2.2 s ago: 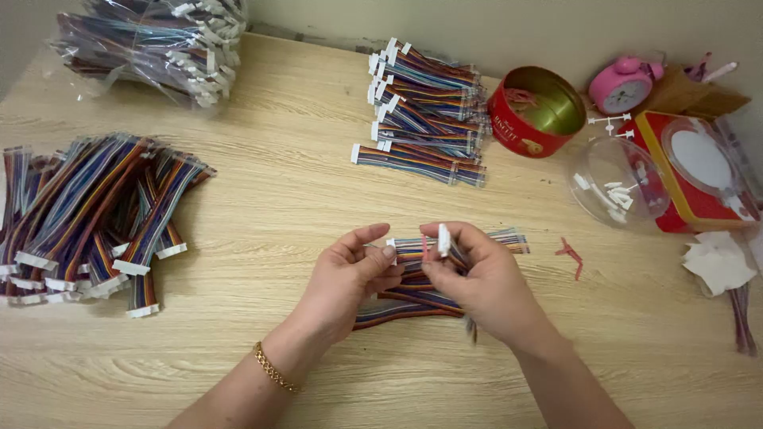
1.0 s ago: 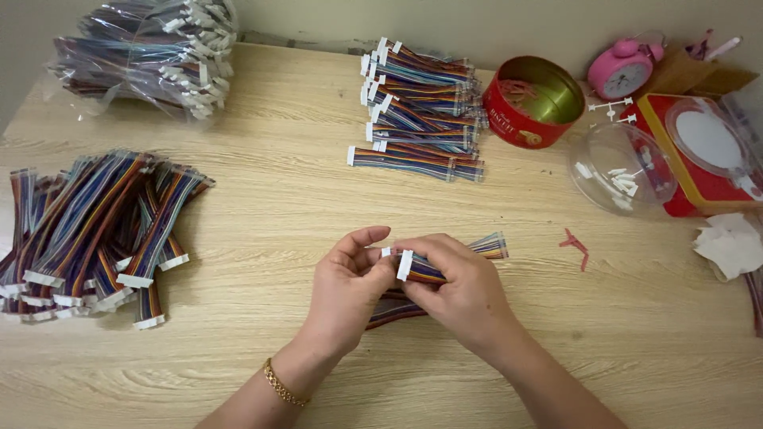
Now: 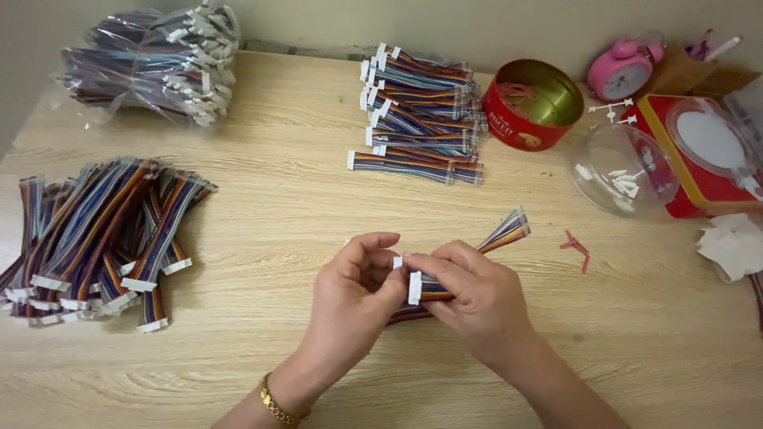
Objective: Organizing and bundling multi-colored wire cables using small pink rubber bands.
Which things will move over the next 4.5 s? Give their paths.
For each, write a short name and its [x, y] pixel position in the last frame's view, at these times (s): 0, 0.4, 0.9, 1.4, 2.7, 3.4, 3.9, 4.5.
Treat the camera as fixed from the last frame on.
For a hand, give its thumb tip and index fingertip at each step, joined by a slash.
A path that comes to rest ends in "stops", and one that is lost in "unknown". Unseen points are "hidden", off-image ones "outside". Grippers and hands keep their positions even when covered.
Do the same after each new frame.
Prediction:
rainbow ribbon cable with white connector: [465, 251] [481, 256] [477, 260] [473, 258] [454, 257] [451, 258] [455, 260] [441, 262]
rainbow ribbon cable with white connector: [463, 293] [465, 301] [470, 308] [473, 304] [462, 276] [463, 274] [472, 283] [475, 289]
rainbow ribbon cable with white connector: [463, 297] [465, 304] [470, 312] [473, 308] [462, 280] [463, 278] [472, 288] [479, 296]
left hand: [400, 271]/[398, 242] [403, 274]/[394, 229] [406, 272]/[396, 238] [409, 273]/[392, 234] [391, 264]/[403, 267] [392, 265]/[401, 269] [389, 266]/[399, 268] [393, 271]/[405, 270]
right hand: [423, 302]/[410, 258] [431, 304]/[415, 259] [417, 303]/[416, 266] [422, 306]/[414, 263] [413, 287]/[403, 253] [407, 286]/[406, 257] [433, 284]/[438, 273] [414, 280]/[430, 284]

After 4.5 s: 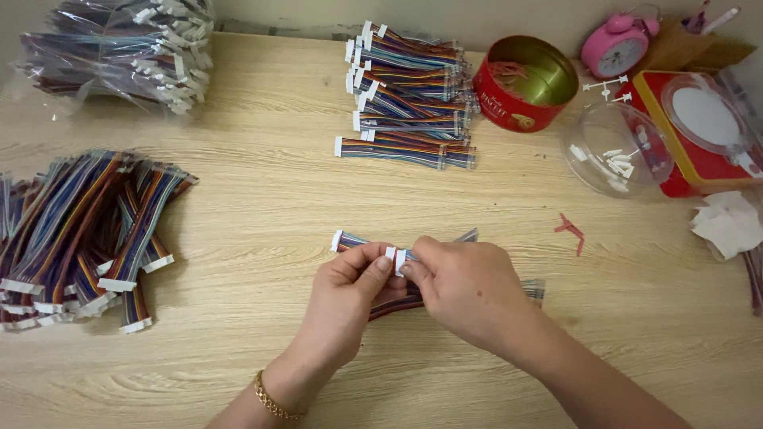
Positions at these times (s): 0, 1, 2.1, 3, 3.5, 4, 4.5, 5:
rainbow ribbon cable with white connector: [435, 247] [422, 236] stops
rainbow ribbon cable with white connector: [471, 274] [413, 243] [386, 223] [401, 229] [402, 226] [407, 229] [407, 231] [413, 233]
rainbow ribbon cable with white connector: [475, 281] [524, 253] [617, 271] [612, 288] [496, 269] [432, 263] stops
small pink band: hidden hidden [574, 230] [574, 230] [488, 233] [381, 236] [379, 239] hidden
left hand: [386, 258]/[399, 256] [358, 255]/[349, 238] [336, 236]/[335, 225] [348, 251]/[349, 229] [350, 237]/[355, 223] [348, 234]/[356, 224] [351, 237]/[357, 225] [355, 242]/[358, 225]
right hand: [408, 266]/[425, 270] [487, 249]/[489, 244] [570, 250]/[591, 256] [574, 263]/[588, 255] [460, 247]/[452, 234] [391, 233]/[387, 230] [387, 261]/[380, 238] [392, 267]/[370, 226]

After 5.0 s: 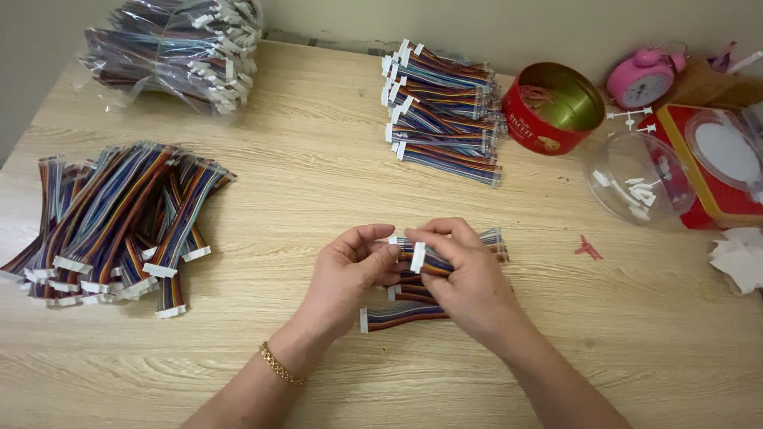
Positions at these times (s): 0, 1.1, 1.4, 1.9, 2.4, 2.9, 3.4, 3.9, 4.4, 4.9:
rainbow ribbon cable with white connector: [447, 243] [465, 249] [480, 248] [469, 258] [476, 259] [470, 259] [471, 262] stops
rainbow ribbon cable with white connector: [463, 273] [467, 282] [461, 285] [453, 300] [456, 297] [454, 298] [461, 298] [480, 284] [482, 286] [477, 289]
left hand: [390, 247]/[393, 232] [400, 262]/[396, 234] [399, 259]/[404, 246] [396, 265]/[391, 238] [397, 264]/[384, 232] [396, 267]/[386, 244] [400, 264]/[388, 243] [397, 259]/[408, 252] [403, 262]/[414, 263] [403, 264]/[414, 267]
right hand: [425, 274]/[408, 232] [414, 295]/[406, 251] [417, 299]/[416, 250] [410, 299]/[401, 256] [418, 307]/[404, 253] [409, 303]/[403, 262] [414, 298]/[408, 255] [419, 281]/[420, 250] [419, 288]/[418, 256] [426, 293]/[420, 256]

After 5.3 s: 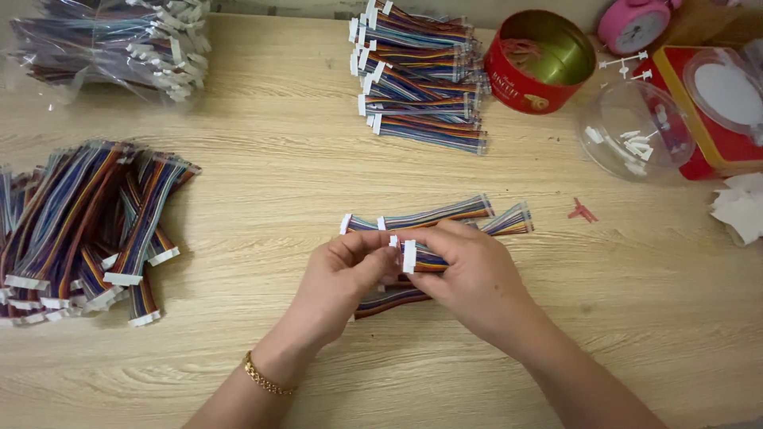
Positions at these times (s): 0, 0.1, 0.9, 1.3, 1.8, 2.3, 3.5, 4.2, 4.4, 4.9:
rainbow ribbon cable with white connector: [465, 235] [464, 235] [459, 240] [463, 243] [464, 242] [469, 245] [467, 245] [468, 247] [441, 238] [451, 234]
rainbow ribbon cable with white connector: [459, 266] [453, 270] [450, 273] [461, 277] [460, 278] [454, 282] [454, 278] [461, 278] [478, 271] [482, 271]
left hand: [389, 248]/[399, 244] [389, 251]/[397, 239] [390, 255]/[397, 232] [397, 264]/[407, 232] [398, 264]/[406, 235] [396, 261]/[405, 245] [393, 259]/[397, 233] [396, 260]/[406, 236] [388, 250]/[400, 232] [395, 260]/[406, 243]
right hand: [409, 279]/[397, 236] [407, 285]/[393, 236] [405, 284]/[397, 241] [411, 287]/[403, 239] [412, 289]/[404, 240] [413, 297]/[402, 244] [415, 286]/[404, 242] [421, 288]/[412, 241] [424, 286]/[436, 211] [417, 260]/[441, 265]

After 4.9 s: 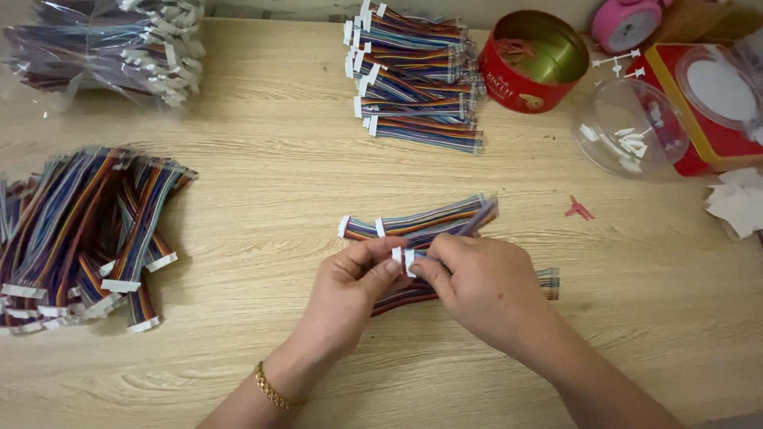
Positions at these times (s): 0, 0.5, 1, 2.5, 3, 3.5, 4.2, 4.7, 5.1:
rainbow ribbon cable with white connector: [483, 273] [473, 274] [506, 276] [421, 226] [439, 225] [448, 230] [460, 244] [464, 251] [481, 253]
small pink band: [577, 209] [577, 209] [577, 209] hidden [505, 220] [419, 229] hidden hidden hidden
left hand: [395, 263]/[406, 245] [395, 265]/[405, 248] [456, 265]/[455, 255] [345, 226]/[357, 230] [371, 227]/[388, 223] [382, 229]/[398, 224] [400, 241]/[402, 221] [395, 243]/[397, 221] [399, 240]/[406, 225]
right hand: [418, 263]/[442, 268] [416, 260]/[438, 266] [466, 267]/[463, 266] [571, 213]/[570, 212] [518, 222]/[507, 216] [428, 241]/[415, 231] [408, 267]/[398, 219] [409, 266]/[410, 231] [418, 262]/[416, 231]

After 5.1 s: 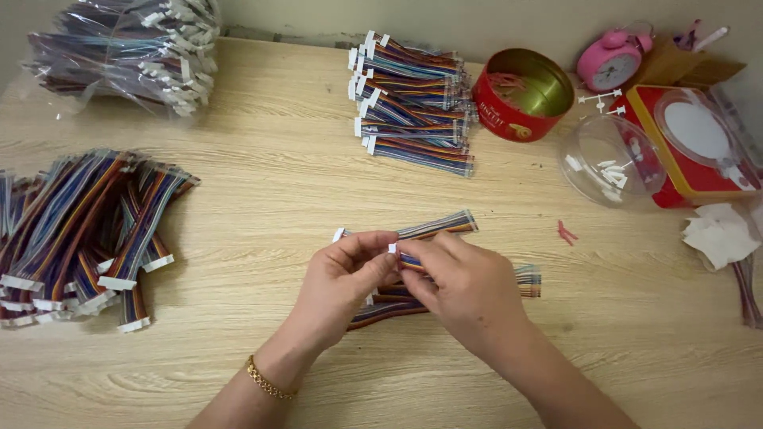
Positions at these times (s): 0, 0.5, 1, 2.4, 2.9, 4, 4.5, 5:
rainbow ribbon cable with white connector: [465, 269] [462, 275] [452, 274] [455, 278] [459, 274] [437, 251] [426, 223] [420, 223]
rainbow ribbon cables with white connectors: [421, 157] [421, 157] [421, 157] [421, 157] [421, 157] [421, 157] [425, 147] [559, 150]
small pink band: hidden hidden hidden [396, 259] [404, 259] [380, 249] [354, 227] [358, 231]
left hand: [389, 255]/[397, 241] [388, 261]/[384, 234] [387, 257]/[381, 233] [384, 252]/[388, 241] [393, 258]/[406, 248] [370, 238]/[384, 242] [342, 217]/[358, 217] [344, 224]/[360, 221]
right hand: [406, 275]/[405, 245] [401, 284]/[396, 255] [402, 282]/[392, 248] [402, 275]/[403, 245] [406, 273]/[404, 238] [449, 207]/[441, 184] [381, 153]/[386, 134] [516, 150]/[508, 149]

